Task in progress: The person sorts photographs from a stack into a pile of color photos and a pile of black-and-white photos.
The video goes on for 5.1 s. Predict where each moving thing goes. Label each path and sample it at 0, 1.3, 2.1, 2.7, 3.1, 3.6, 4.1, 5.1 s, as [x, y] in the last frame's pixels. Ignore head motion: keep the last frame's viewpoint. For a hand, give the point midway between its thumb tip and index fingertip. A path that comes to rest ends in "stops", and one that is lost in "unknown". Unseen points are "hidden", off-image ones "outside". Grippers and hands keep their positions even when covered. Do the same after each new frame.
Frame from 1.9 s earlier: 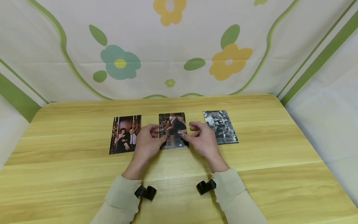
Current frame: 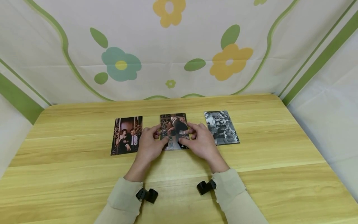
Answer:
brown-toned color photo of an embrace: [175, 131] [175, 128] [169, 125] [127, 130] [124, 132] [127, 134] stops
left hand: [163, 132] [162, 128] [154, 123] [112, 132] [107, 135] [112, 137] [112, 137] [155, 127]
right hand: [183, 131] [185, 128] [181, 125] [142, 132] [137, 133] [138, 136] [137, 135] [173, 125]

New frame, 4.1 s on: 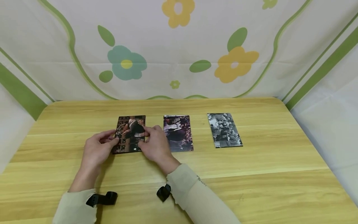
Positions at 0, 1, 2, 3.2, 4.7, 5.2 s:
left hand: [115, 136] [159, 127] [163, 135] [166, 135] [166, 134] [165, 131]
right hand: [140, 135] [177, 125] [193, 131] [188, 134] [189, 131] [190, 129]

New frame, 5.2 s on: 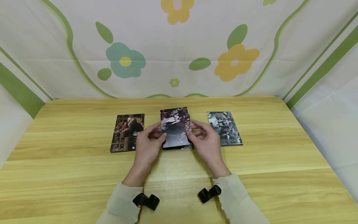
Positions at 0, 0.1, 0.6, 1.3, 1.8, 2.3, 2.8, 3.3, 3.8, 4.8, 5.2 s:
purple-toned color photo with flowers: [175, 127] [175, 127] [172, 124] [135, 124] [126, 130] [127, 132] stops
left hand: [163, 129] [162, 129] [158, 126] [120, 125] [110, 130] [113, 135] [113, 133] [132, 125] [157, 129] [167, 135] [166, 133]
right hand: [189, 127] [189, 127] [189, 127] [150, 129] [138, 134] [140, 136] [140, 137] [160, 131] [194, 130] [191, 134] [189, 133]

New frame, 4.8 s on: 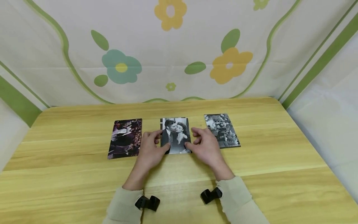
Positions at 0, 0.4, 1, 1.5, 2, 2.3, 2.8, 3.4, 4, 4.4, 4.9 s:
black-and-white photo of a couple: [175, 135] [175, 135] [175, 129] [174, 128] [173, 129] [173, 129] [173, 129] [187, 125] [227, 125] [225, 129] [222, 131]
left hand: [165, 138] [164, 137] [160, 130] [159, 131] [158, 131] [158, 130] [158, 130] [175, 128] [215, 126] [214, 129] [211, 133]
right hand: [189, 137] [187, 136] [190, 131] [189, 129] [188, 131] [188, 130] [188, 130] [203, 125] [243, 124] [241, 127] [237, 129]

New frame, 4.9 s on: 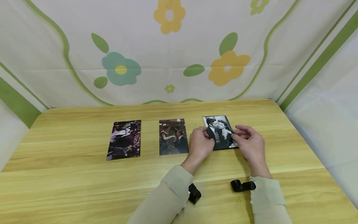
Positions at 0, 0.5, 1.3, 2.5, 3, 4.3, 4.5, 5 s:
color photo of a dancing couple: [173, 136] [173, 136] [173, 136] [173, 136] [174, 136] [173, 133] [175, 129] [176, 125]
left hand: [210, 134] [209, 134] [190, 135] [159, 144] [161, 144] [158, 140] [159, 136] [159, 131]
right hand: [235, 130] [234, 131] [218, 128] [191, 138] [188, 139] [184, 138] [186, 135] [188, 130]

